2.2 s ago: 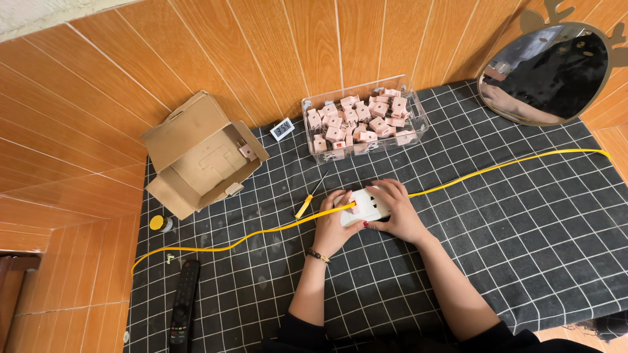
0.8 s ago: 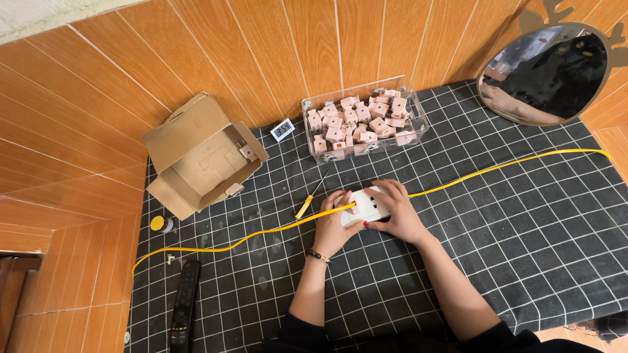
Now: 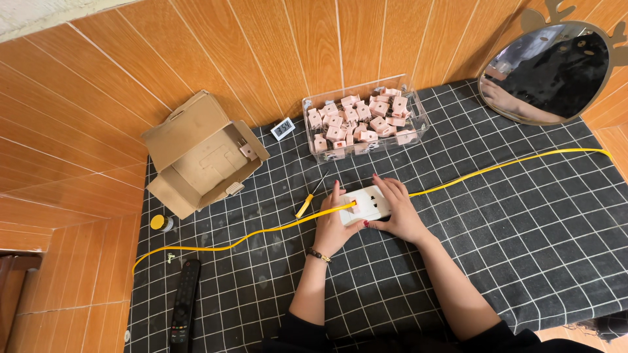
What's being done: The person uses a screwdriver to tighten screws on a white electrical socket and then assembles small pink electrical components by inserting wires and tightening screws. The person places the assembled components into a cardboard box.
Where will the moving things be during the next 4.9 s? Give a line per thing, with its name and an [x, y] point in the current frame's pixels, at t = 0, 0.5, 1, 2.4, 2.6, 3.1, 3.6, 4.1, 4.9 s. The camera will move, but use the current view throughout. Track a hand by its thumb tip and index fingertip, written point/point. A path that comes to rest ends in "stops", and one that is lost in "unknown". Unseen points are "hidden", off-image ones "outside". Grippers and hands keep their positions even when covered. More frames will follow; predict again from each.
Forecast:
white electrical socket with yellow cord: [364, 205] [364, 205] [364, 205] [364, 205] [364, 204] [364, 205] [364, 205] [352, 214] [365, 206]
pink plug with yellow cable: [355, 206] [355, 206] [355, 206] [355, 206] [355, 206] [355, 206] [355, 206] [353, 203] [375, 200]
left hand: [364, 221]/[339, 183] [365, 221]/[339, 182] [364, 221]/[342, 184] [365, 223]/[349, 190] [363, 221]/[339, 182] [364, 220]/[341, 182] [364, 223]/[350, 192] stops
right hand: [364, 225]/[373, 176] [364, 226]/[374, 176] [364, 226]/[374, 176] [364, 226]/[367, 187] [364, 226]/[372, 179] [364, 226]/[373, 178] [364, 224]/[377, 173] [349, 211]/[350, 198] [369, 211]/[372, 189]

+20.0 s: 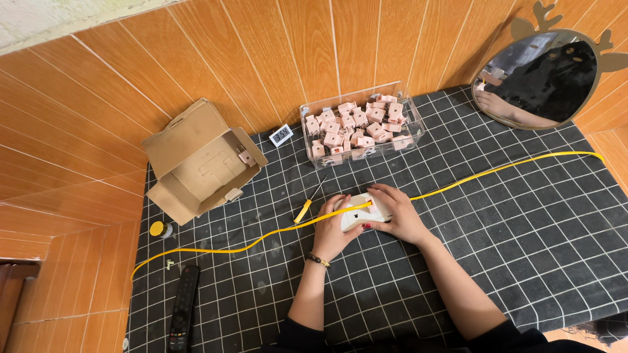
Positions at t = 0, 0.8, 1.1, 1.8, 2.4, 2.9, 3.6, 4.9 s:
white electrical socket with yellow cord: [364, 210] [365, 210] [364, 209] [403, 176] [447, 169] stops
pink plug with yellow cable: [371, 206] [371, 206] [371, 206] [354, 213] [357, 204] [358, 201] [369, 194] [378, 190]
yellow-handled screwdriver: [307, 205] [307, 205] [307, 205] [307, 205] [307, 205] [307, 205] [306, 204] [344, 209]
left hand: [363, 227]/[348, 193] [364, 227]/[348, 192] [363, 228]/[347, 192] [354, 221]/[351, 205] [354, 214]/[350, 198] [342, 210]/[353, 198] [311, 216]/[306, 201] [343, 214]/[345, 204]
right hand: [363, 228]/[368, 188] [364, 228]/[372, 183] [365, 235]/[370, 184] [400, 193]/[435, 170] [436, 190]/[479, 171] [359, 191]/[357, 204] [378, 190]/[370, 183] [384, 185]/[377, 178]

